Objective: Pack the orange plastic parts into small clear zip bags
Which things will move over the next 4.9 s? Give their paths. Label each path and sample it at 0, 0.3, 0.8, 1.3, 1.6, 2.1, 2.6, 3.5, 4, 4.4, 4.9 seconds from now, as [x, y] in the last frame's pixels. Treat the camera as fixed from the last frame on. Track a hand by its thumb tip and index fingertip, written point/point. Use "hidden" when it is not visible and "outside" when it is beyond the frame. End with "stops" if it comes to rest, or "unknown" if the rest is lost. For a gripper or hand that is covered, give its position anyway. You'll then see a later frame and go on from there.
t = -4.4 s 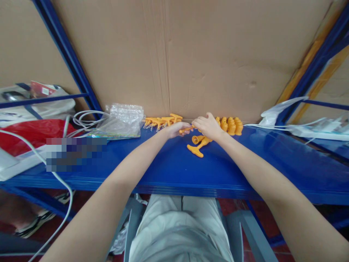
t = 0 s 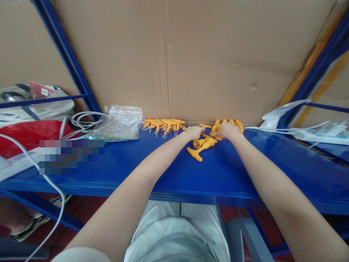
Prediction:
orange T-handle with metal screw: [205, 127] [206, 127] [200, 118] [190, 121] [187, 128] [188, 131] [188, 129] [181, 121] [184, 125] stops
orange plastic corkscrew sleeve: [202, 131] [199, 130] [205, 118] [202, 122] [199, 129] [199, 130] [199, 127] [216, 119] [216, 119] [216, 120] [214, 123]
left hand: [200, 134]/[205, 131] [197, 129]/[198, 127] [202, 114]/[202, 115] [194, 122]/[197, 120] [189, 129]/[190, 130] [189, 132]/[189, 134] [190, 128]/[188, 133] [179, 123]/[183, 123] [182, 130]/[181, 129] [193, 130]/[194, 129] [198, 144]/[203, 140]
right hand: [213, 133]/[218, 126] [214, 127]/[219, 124] [203, 109]/[198, 114] [196, 115]/[196, 118] [194, 126]/[192, 128] [196, 133]/[194, 131] [200, 127]/[195, 125] [214, 119]/[215, 116] [214, 120]/[215, 118] [214, 121]/[215, 120] [212, 124]/[211, 119]

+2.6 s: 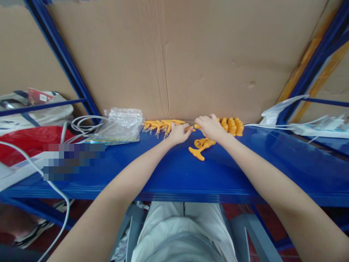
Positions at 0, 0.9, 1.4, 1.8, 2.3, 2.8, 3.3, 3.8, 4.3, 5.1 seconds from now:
orange T-handle with metal screw: [189, 129] [181, 121] [184, 125] [184, 125] [184, 125] hidden hidden hidden hidden hidden
orange plastic corkscrew sleeve: [199, 127] [216, 118] [215, 117] [216, 119] [214, 122] [212, 127] [210, 130] hidden hidden hidden
orange T-handle with metal screw: [209, 139] [209, 139] [209, 139] [209, 139] [208, 138] [193, 136] [189, 138] [182, 127] [186, 130] [185, 131]
orange plastic corkscrew sleeve: [199, 143] [199, 143] [199, 143] [199, 143] [199, 139] [185, 124] [187, 123] [192, 121] [197, 129] [196, 129]
left hand: [190, 128]/[189, 132] [179, 124]/[183, 124] [182, 130]/[182, 129] [193, 129]/[194, 129] [199, 144]/[203, 139] [191, 128]/[187, 127] [192, 126]/[191, 126] [183, 127]/[186, 126] [186, 132]/[191, 131] [187, 132]/[188, 133]
right hand: [201, 126]/[196, 125] [214, 118]/[214, 115] [213, 119]/[215, 116] [214, 120]/[215, 119] [212, 123]/[210, 118] [208, 128]/[207, 127] [206, 126]/[206, 125] [193, 121]/[192, 120] [193, 127]/[193, 130] [195, 129]/[194, 128]

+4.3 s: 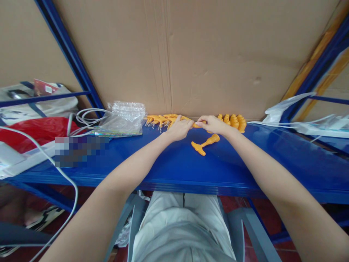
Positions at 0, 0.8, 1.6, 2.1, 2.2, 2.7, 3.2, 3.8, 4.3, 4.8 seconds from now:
orange T-handle with metal screw: [188, 125] [187, 125] [187, 127] [188, 127] [188, 126] [189, 127] [187, 127] [183, 121] [179, 117] [181, 118]
orange plastic corkscrew sleeve: [199, 124] [198, 124] [198, 121] [199, 126] [198, 125] [199, 120] [210, 114] [221, 128] hidden hidden
orange corkscrew with sleeve: [204, 144] [204, 144] [204, 144] [204, 144] [204, 144] [204, 144] [204, 144] [204, 144] [204, 144] [201, 137]
left hand: [188, 127]/[193, 127] [189, 127]/[190, 129] [192, 123]/[191, 129] [190, 128]/[191, 129] [191, 127]/[191, 130] [195, 123]/[195, 128] [194, 122]/[195, 124] [184, 118]/[186, 117] [184, 122]/[184, 118] [185, 127]/[184, 121]
right hand: [196, 122]/[195, 125] [197, 125]/[196, 123] [197, 120]/[193, 121] [196, 127]/[194, 126] [197, 126]/[195, 125] [200, 119]/[195, 121] [209, 114]/[206, 112] [214, 130]/[219, 126] unknown

